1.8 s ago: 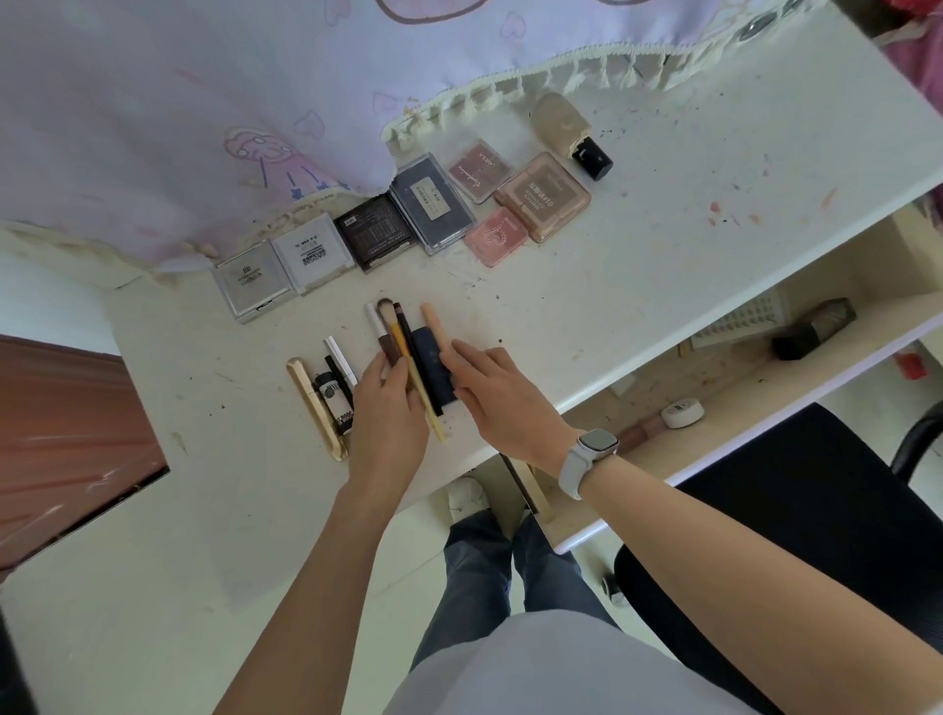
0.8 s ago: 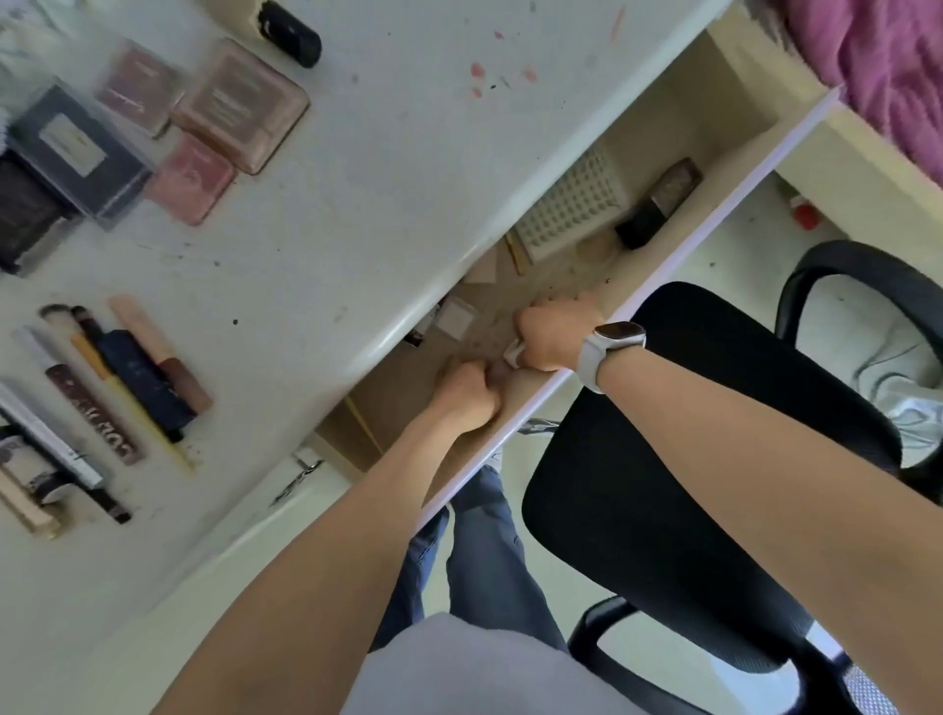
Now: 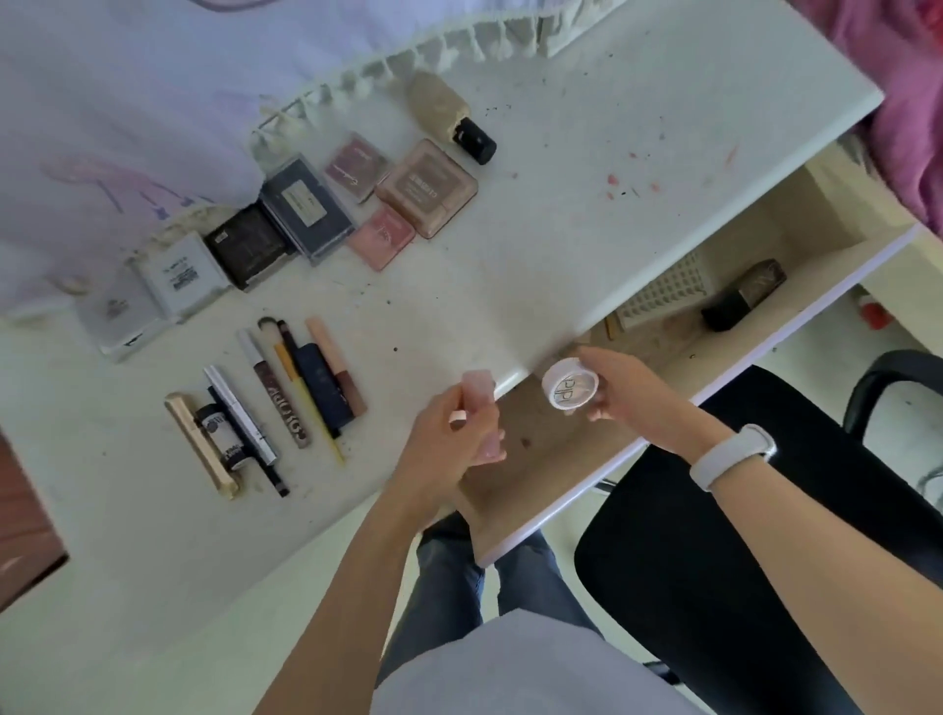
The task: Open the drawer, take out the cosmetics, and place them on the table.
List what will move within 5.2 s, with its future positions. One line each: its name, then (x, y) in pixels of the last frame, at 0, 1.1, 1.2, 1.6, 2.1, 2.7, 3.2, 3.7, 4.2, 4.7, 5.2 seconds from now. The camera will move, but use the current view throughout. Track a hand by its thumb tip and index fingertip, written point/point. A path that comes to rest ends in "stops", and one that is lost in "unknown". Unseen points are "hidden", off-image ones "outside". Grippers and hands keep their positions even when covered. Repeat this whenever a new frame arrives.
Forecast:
frosted pink lip gloss tube: (482, 413) hidden hidden hidden (345, 332) stops
small round white jar: (569, 383) (525, 205) (543, 178) (506, 106) stops
small clear square case: (546, 376) (546, 376) (546, 376) (546, 376) (546, 376) (546, 376) (548, 407) (550, 424) (546, 431) (509, 414) (433, 314)
white stick tube with black ends: (511, 369) (511, 369) (511, 369) (511, 369) (511, 369) (511, 369) (530, 376) (543, 403) (536, 411) (478, 404) (402, 297)
beige squeeze tube: (585, 326) (585, 326) (585, 326) (585, 326) (585, 326) (585, 326) (592, 326) (588, 323) (594, 335) (602, 396) (520, 301)
left hand: (494, 405)/(501, 402) (392, 367)/(362, 305) (388, 356)/(351, 297) (392, 344)/(341, 291) (578, 414)/(582, 390) (556, 422)/(565, 392) (556, 417)/(552, 392) (549, 426)/(548, 394) (550, 424)/(546, 406) (504, 403)/(508, 375) (411, 297)/(406, 296)
right hand: (570, 359)/(552, 370) (539, 253)/(526, 209) (541, 228)/(540, 179) (510, 142)/(510, 101) (658, 330)/(647, 314) (617, 381)/(595, 338) (610, 357)/(600, 332) (590, 351)/(601, 345) (619, 366)/(614, 378) (624, 392)/(633, 401) (544, 315)/(534, 334)

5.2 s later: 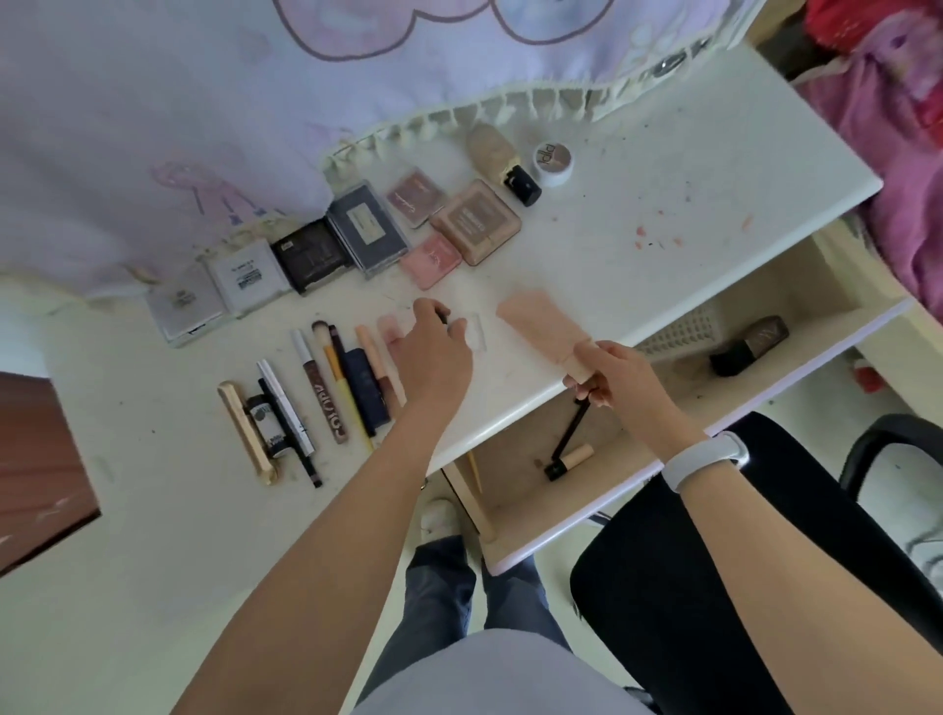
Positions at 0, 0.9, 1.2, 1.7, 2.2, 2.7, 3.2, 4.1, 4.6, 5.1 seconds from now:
small clear square case: (470, 333) (467, 301) stops
white stick tube with black ends: (442, 315) (433, 314) (430, 314) (404, 319) (405, 323) (413, 334) stops
beige squeeze tube: (548, 330) (551, 298) (594, 248) (618, 169) (612, 163) stops
yellow-handled makeup brush: (474, 472) (474, 472) (474, 472) (474, 472) (474, 472) (474, 472) (492, 437) (579, 444) (577, 439) (573, 433)
beige concealer with black cap: (569, 461) (569, 461) (569, 461) (569, 461) (569, 461) (569, 461) (569, 461) (586, 448) (584, 443) (577, 433)
bunch of black makeup pencils: (570, 429) (570, 429) (570, 429) (570, 429) (570, 429) (570, 429) (617, 393) (664, 394) (655, 392) (661, 382)
left hand: (456, 316)/(452, 314) (436, 330)/(433, 289) (431, 311)/(416, 295) (441, 357)/(414, 317) (464, 358)/(442, 321) (530, 479)/(523, 446) (521, 471)/(509, 456) (579, 446)/(567, 443) (574, 445)/(567, 454) (564, 449)/(564, 453)
right hand: (574, 344)/(563, 360) (573, 309)/(565, 317) (609, 269)/(605, 271) (653, 205)/(650, 173) (645, 210)/(647, 176) (633, 385)/(630, 399) (595, 384)/(601, 375) (647, 366)/(646, 368) (642, 367)/(636, 365) (666, 347)/(658, 337)

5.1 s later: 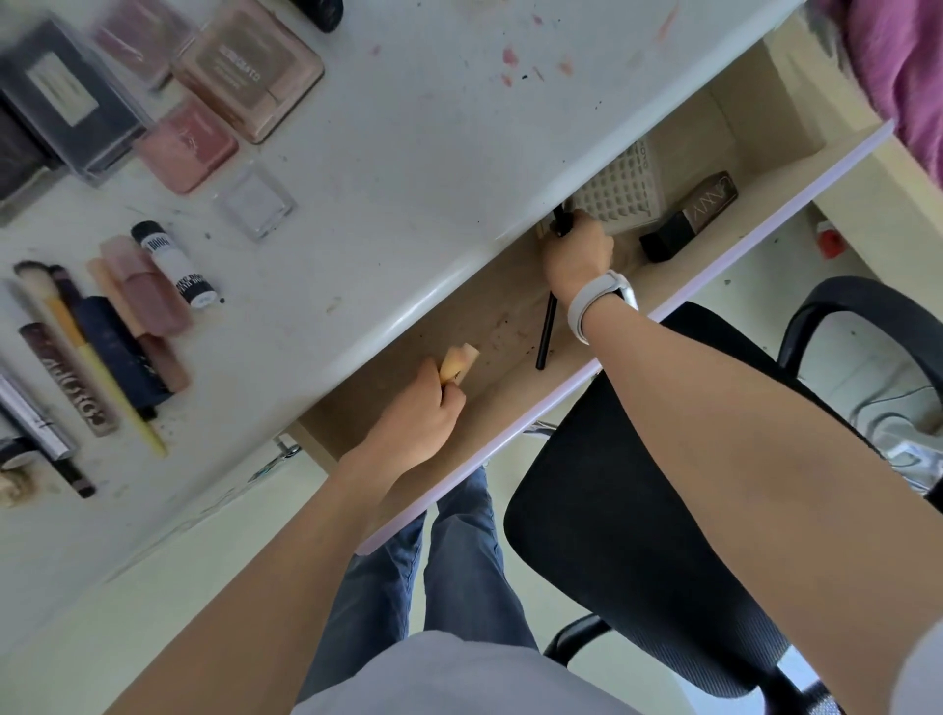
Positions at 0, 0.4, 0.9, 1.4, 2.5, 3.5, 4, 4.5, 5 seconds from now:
yellow-handled makeup brush: (452, 367) (438, 365) (426, 384) (430, 387) outside outside outside outside outside
beige concealer with black cap: (463, 364) (444, 366) (433, 386) (441, 374) outside outside outside outside outside
bunch of black makeup pencils: (554, 288) (530, 305) (536, 287) (535, 334) (205, 459) (66, 421) (62, 384) (35, 338) (15, 333)
slim gold makeup pencil: (535, 249) (538, 245) (539, 240) (566, 278) outside outside outside outside outside
left hand: (450, 385)/(445, 393) (443, 382)/(432, 380) (437, 399)/(420, 395) (441, 402)/(443, 400) outside outside outside outside outside
right hand: (571, 237)/(564, 225) (549, 286)/(531, 287) (550, 265)/(530, 271) (523, 279)/(531, 293) (85, 419)/(73, 429) outside outside (35, 432)/(3, 387) (23, 424)/outside

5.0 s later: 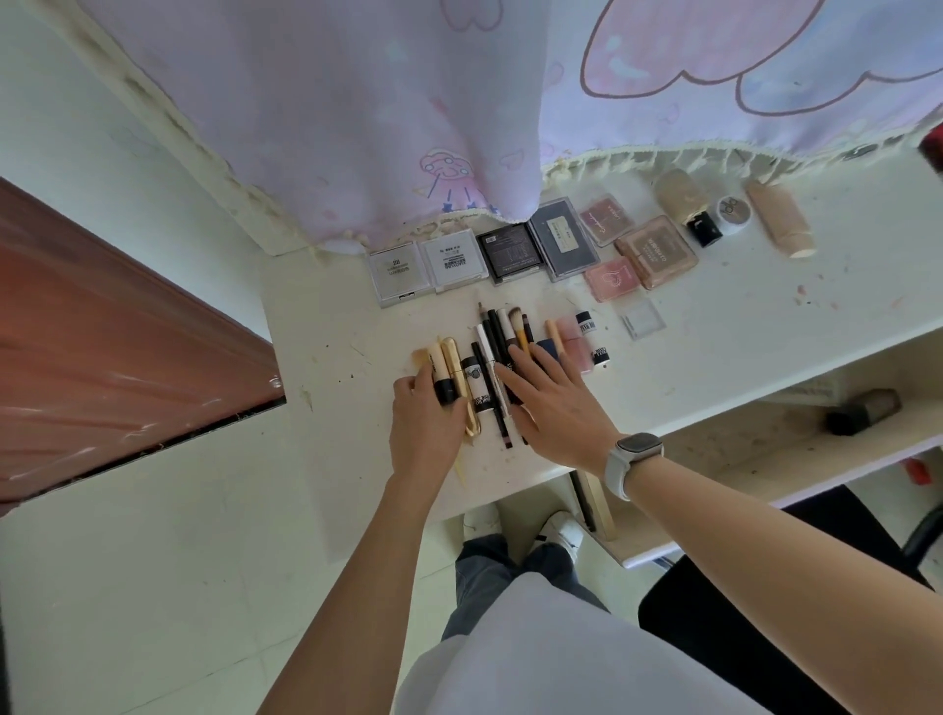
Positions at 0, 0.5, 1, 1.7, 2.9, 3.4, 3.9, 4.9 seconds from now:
yellow-handled makeup brush: (435, 405) (420, 387) stops
bunch of black makeup pencils: (500, 346) (501, 368) stops
brown foundation bottle with black cap: (862, 411) (862, 411) (862, 411) (862, 411) (894, 415) (851, 379) (823, 390) (748, 320)
clear false eyelash tray: (803, 392) (803, 392) (803, 392) (803, 392) (803, 392) (777, 393) (785, 398) outside
left hand: (461, 392)/(432, 358) (602, 384)/(588, 348) (827, 457)/(826, 435) (767, 436)/(782, 412) (905, 400)/(909, 386) (851, 349)/(884, 336) (813, 350)/(853, 341) (751, 258)/(751, 267)
right hand: (510, 399)/(496, 358) (695, 447)/(681, 417) (900, 497)/(903, 469) (858, 473)/(882, 448) outside (780, 403)/(831, 374) (804, 404)/(817, 404) outside

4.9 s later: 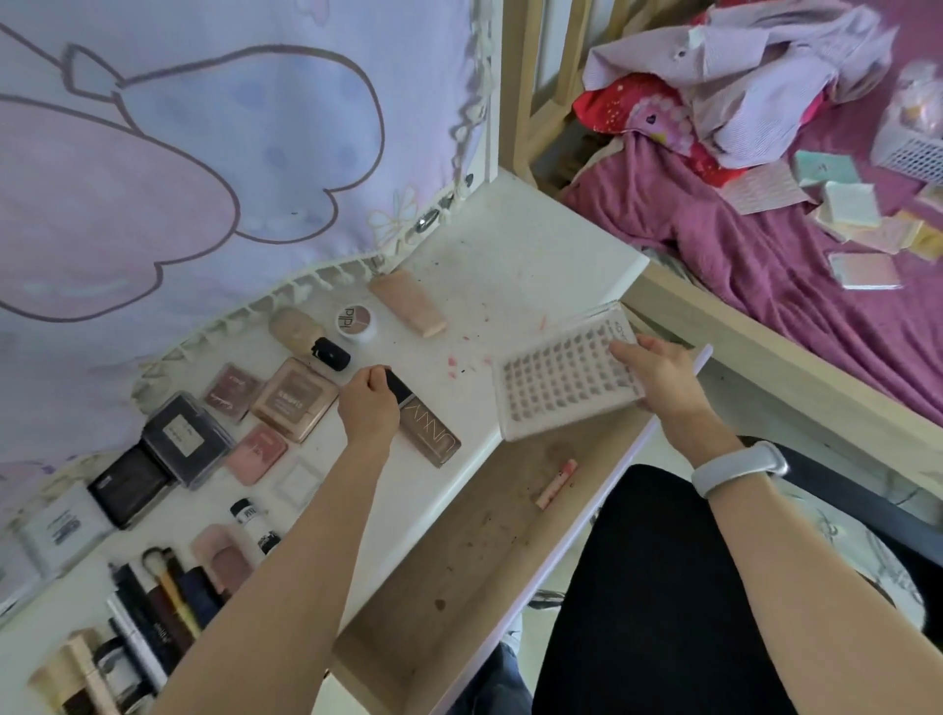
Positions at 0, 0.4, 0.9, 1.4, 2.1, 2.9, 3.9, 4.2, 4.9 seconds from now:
wooden drawer with lilac front: (508, 523) (508, 523) (508, 523) (508, 523) (508, 523) (508, 523) (511, 508) (512, 522) (534, 529)
brown foundation bottle with black cap: (417, 417) (405, 412) (404, 397) (410, 375) (417, 387) stops
clear false eyelash tray: (567, 374) (519, 295) (495, 283) (491, 277) (494, 289) stops
pink lip balm stick: (556, 484) (556, 484) (556, 484) (556, 484) (561, 483) (492, 498) (469, 630) (489, 647) (519, 676)
left hand: (369, 370)/(388, 369) (392, 397)/(377, 371) (440, 431)/(399, 369) (447, 405)/(407, 348) (547, 486)/(558, 488) (494, 508)/(492, 492) (499, 659)/(470, 650) (492, 654)/(478, 678) (516, 686)/(508, 698)
right hand: (607, 342)/(606, 361) (541, 300)/(543, 309) (505, 323)/(529, 279) (499, 350)/(506, 303) (607, 476)/(609, 444) (589, 497)/(578, 470) (534, 592)/(541, 555) (557, 561)/(558, 557) (584, 600)/(576, 590)

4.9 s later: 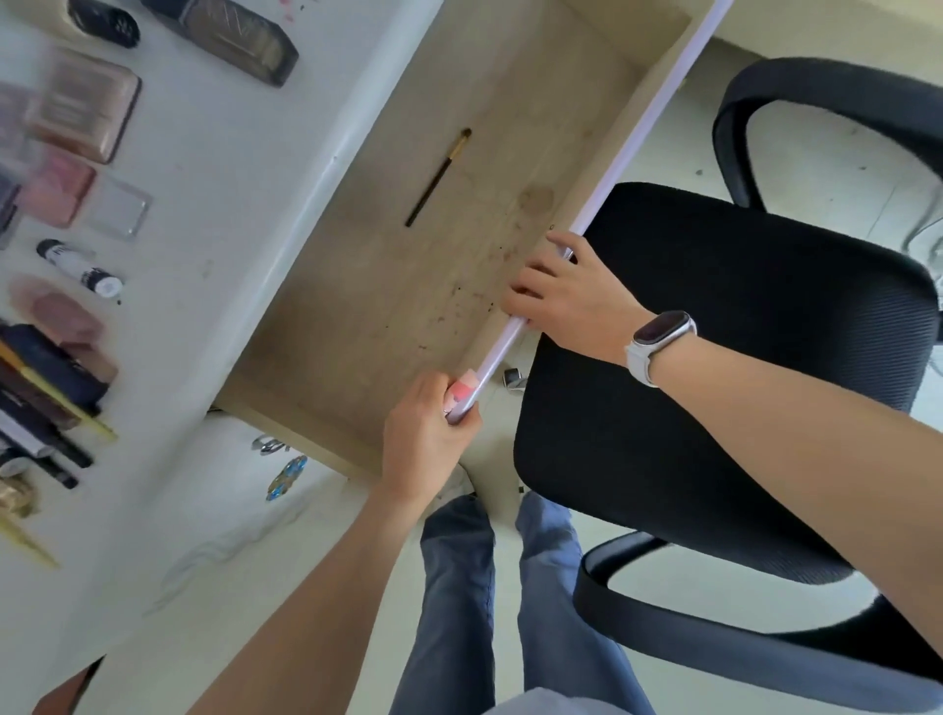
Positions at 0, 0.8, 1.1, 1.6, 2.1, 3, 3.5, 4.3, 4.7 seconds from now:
wooden drawer with lilac front: (464, 243) (445, 237) (441, 234) (452, 239) (443, 232) (373, 143) (341, 140) (313, 154) (313, 154)
pink lip balm stick: (460, 392) (465, 395) (464, 394) (467, 396) (445, 391) (279, 252) (223, 272) outside (31, 276)
small black and gold brush: (439, 177) (509, 290) (494, 277) (577, 247) (575, 215) (417, 119) (366, 142) (77, 230) (66, 249)
left hand: (462, 406)/(443, 409) (455, 400)/(456, 404) (454, 399)/(457, 404) (464, 417)/(458, 405) (443, 408)/(434, 402) (299, 308)/(261, 270) (226, 282)/(221, 271) outside (78, 305)/(28, 269)
right hand: (534, 309)/(523, 299) (522, 260)/(528, 266) (516, 252)/(512, 259) (569, 244)/(563, 264) (572, 223)/(580, 260) (413, 128)/(399, 126) (365, 155)/(354, 135) (108, 237)/(101, 229) (118, 249)/(88, 245)

